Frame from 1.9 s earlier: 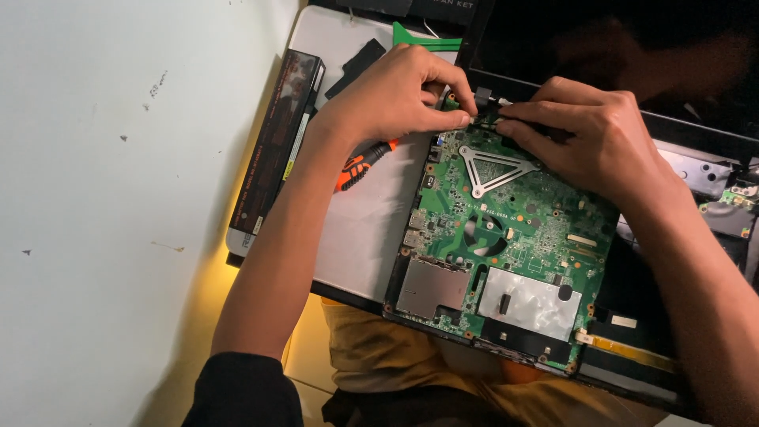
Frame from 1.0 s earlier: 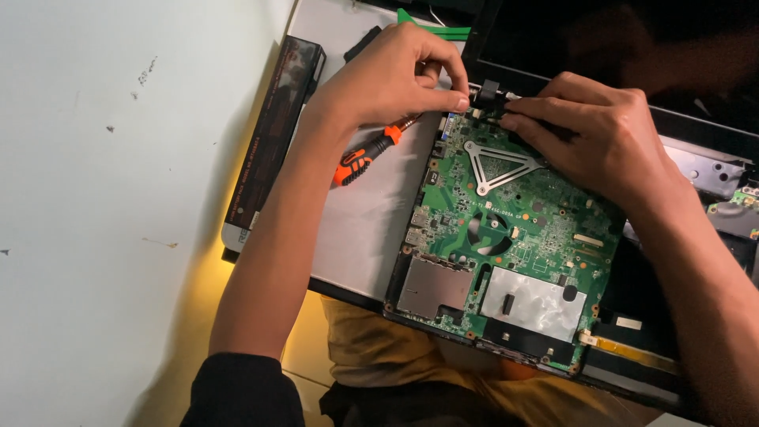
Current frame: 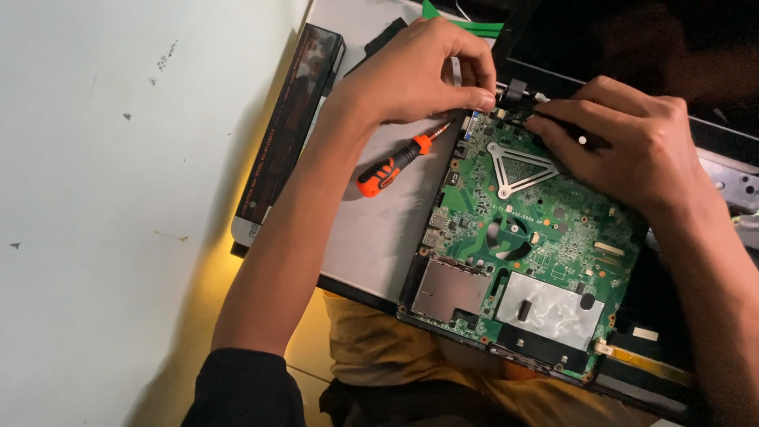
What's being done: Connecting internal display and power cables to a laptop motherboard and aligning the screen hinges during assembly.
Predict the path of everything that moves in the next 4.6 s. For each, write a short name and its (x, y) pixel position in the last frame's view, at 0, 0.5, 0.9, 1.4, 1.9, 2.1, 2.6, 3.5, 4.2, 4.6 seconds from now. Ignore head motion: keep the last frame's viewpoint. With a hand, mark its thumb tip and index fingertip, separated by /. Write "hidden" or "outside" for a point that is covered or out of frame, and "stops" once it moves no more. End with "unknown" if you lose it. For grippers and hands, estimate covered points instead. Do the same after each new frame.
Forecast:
black curved tweezers: (536, 114) (534, 115) (535, 117) (533, 116) (532, 114) (535, 114) (602, 88) (603, 95) (600, 94) (584, 115)
display cable with white connector: (519, 107) (522, 106) (523, 106) (524, 107) (520, 106) (520, 107) (534, 112) stops
left hand: (495, 103)/(485, 102) (495, 103)/(485, 102) (496, 103)/(486, 103) (497, 104)/(487, 102) (496, 103)/(486, 103) (496, 103)/(483, 103) (507, 107)/(510, 110) (521, 102)/(528, 108) (522, 103)/(518, 113) (509, 110)/(516, 120)
right hand: (531, 115)/(537, 111) (529, 121)/(536, 115) (530, 119)/(538, 114) (527, 122)/(536, 118) (529, 119)/(537, 115) (528, 118)/(536, 114) (587, 88)/(593, 82) (582, 91)/(588, 87) (586, 87)/(594, 93) (561, 106)/(570, 100)

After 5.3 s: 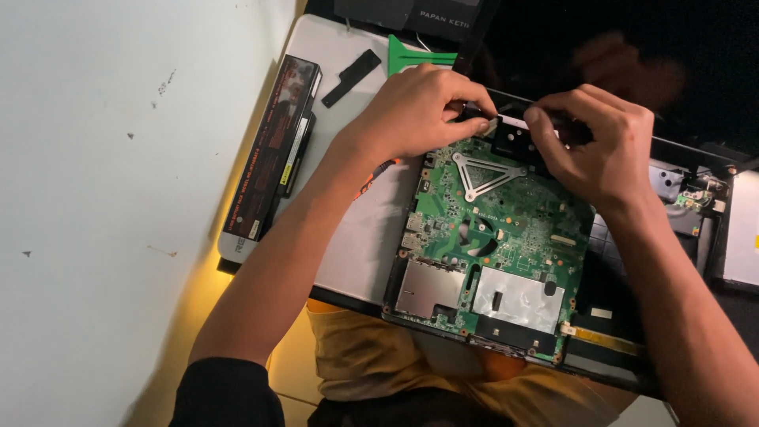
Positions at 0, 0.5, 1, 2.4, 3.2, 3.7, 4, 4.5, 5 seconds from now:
black curved tweezers: (546, 110) (542, 111) (545, 113) (530, 135) (519, 132) (517, 128) (517, 126) (508, 122) (509, 122)
left hand: (490, 125)/(491, 122) (484, 122)/(486, 118) (485, 121)/(488, 119) (474, 141)/(484, 126) (475, 143)/(483, 133) (470, 144)/(472, 137) (469, 142)/(474, 136) (466, 141)/(470, 137) (461, 138)/(477, 136)
right hand: (533, 108)/(535, 110) (524, 111)/(530, 112) (530, 108)/(534, 113) (520, 143)/(501, 120) (508, 137)/(495, 115) (507, 139)/(499, 112) (507, 138)/(494, 112) (498, 135)/(486, 104) (505, 140)/(489, 108)

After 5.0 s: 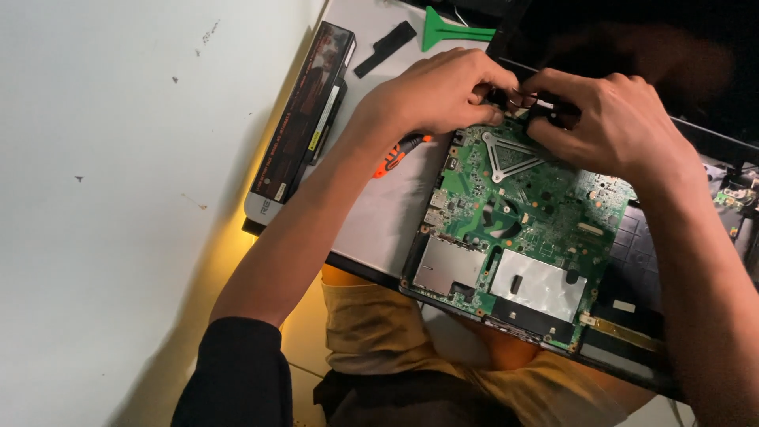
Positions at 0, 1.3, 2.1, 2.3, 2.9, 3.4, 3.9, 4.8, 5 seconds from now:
black curved tweezers: (548, 104) (581, 89) (601, 106) (597, 105) (594, 107) (590, 110) (592, 109) (575, 116) (573, 123)
display cable with white connector: (518, 113) (523, 106) (525, 109) (523, 108) (528, 111) (523, 110) (525, 110) (508, 100) hidden
left hand: (497, 117)/(513, 116) (501, 105)/(512, 109) (501, 101)/(523, 91) (504, 103)/(520, 95) (517, 98)/(521, 99) (511, 99)/(518, 102) (508, 71)/(517, 80) (525, 120)/(495, 104) (525, 114)/(504, 117)
right hand: (542, 122)/(528, 90) (557, 117)/(552, 91) (567, 113)/(565, 120) (566, 113)/(567, 122) (564, 116)/(562, 120) (560, 117)/(560, 122) (559, 113)/(562, 120) (566, 119)/(557, 124) (568, 115)/(565, 132)

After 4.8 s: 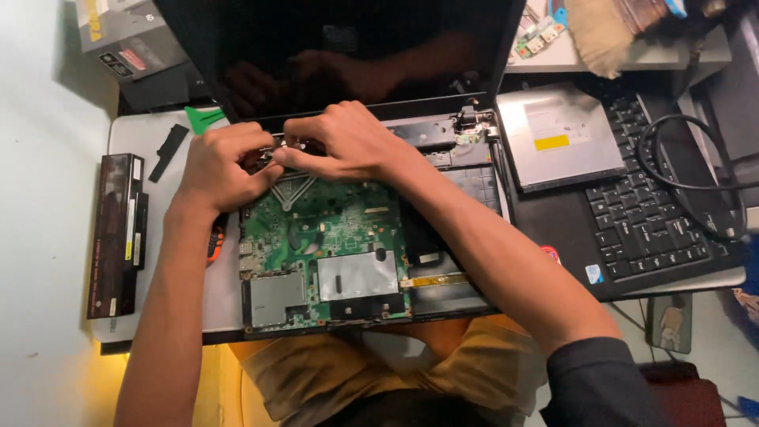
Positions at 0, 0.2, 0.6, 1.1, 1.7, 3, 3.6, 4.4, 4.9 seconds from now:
black curved tweezers: (299, 145) (306, 149) (358, 132) (428, 108) (513, 80) (519, 124) (526, 122) (508, 127) (508, 125)
display cable with white connector: (270, 152) hidden hidden hidden (291, 153) stops
left hand: (287, 160)/(268, 157) (290, 154)/(277, 164) (315, 131)/(304, 132) (342, 155)/(338, 148) (450, 132)/(459, 106) (448, 145)/(465, 123) (447, 146)/(465, 129) stops
right hand: (276, 154)/(304, 153) (283, 149)/(317, 154) (307, 116)/(333, 130) (292, 112)/(325, 123) (517, 88)/(516, 82) (501, 121)/(506, 125) (510, 125)/(516, 119) (499, 135)/(500, 122) (500, 129)/(498, 117)

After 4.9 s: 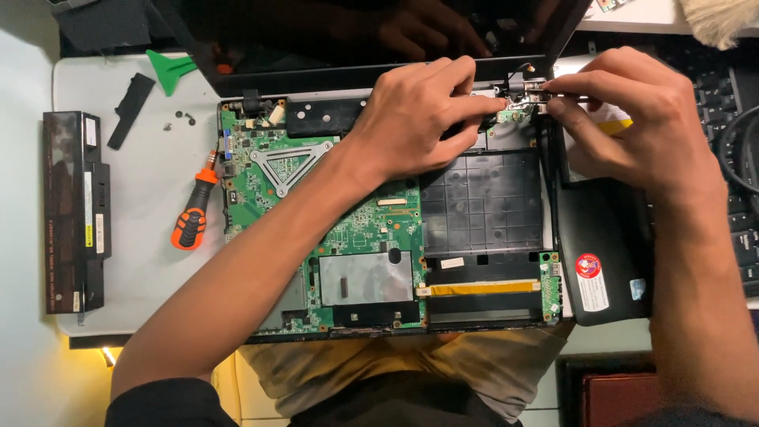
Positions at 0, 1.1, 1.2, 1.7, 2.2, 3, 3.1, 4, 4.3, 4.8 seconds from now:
black curved tweezers: (560, 98) (552, 99) (552, 99) (549, 101) (552, 101) (543, 103) (543, 104) (557, 111) stops
right hand: (548, 103)/(549, 87) (545, 103)/(540, 90) (546, 105)/(540, 88) (542, 106)/(541, 94) (546, 111)/(542, 93) (555, 99)/(540, 99) (546, 107)/(541, 98) (539, 113)/(543, 110) stops

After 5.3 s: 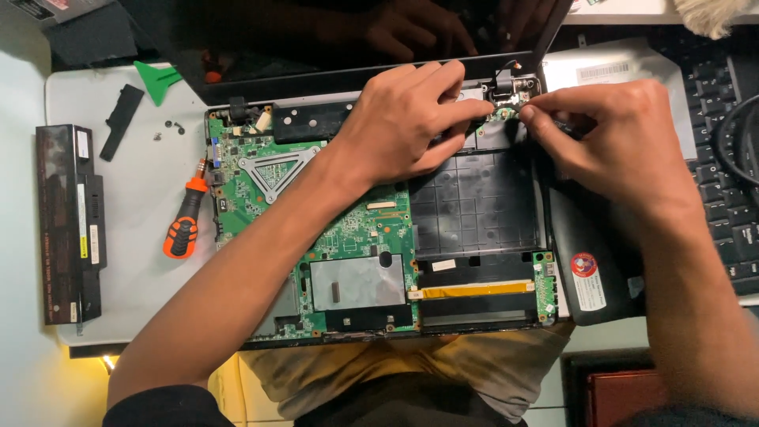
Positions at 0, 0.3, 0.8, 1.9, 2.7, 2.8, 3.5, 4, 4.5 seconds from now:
black curved tweezers: (546, 111) (544, 114) (546, 112) (558, 114) (553, 93) (558, 88) (569, 68) (564, 82) (568, 100)
thin black wire with small plug: (509, 65) (509, 65) (509, 65) (509, 65) (509, 65) (509, 65) (514, 61) (516, 74) (508, 91)
left hand: (461, 131)/(481, 106) (457, 128)/(480, 104) (463, 125)/(482, 103) (472, 122)/(480, 108) (478, 132)/(473, 117) (480, 134)/(469, 121) (469, 133)/(482, 111) (462, 107)/(495, 64) (464, 121)/(495, 86)
right hand: (526, 112)/(529, 110) (524, 112)/(528, 114) (524, 109)/(529, 118) (543, 113)/(546, 113) (539, 91)/(546, 89) (547, 88)/(548, 87) (557, 67)/(560, 61) (548, 78)/(550, 78) (546, 100)/(547, 94)

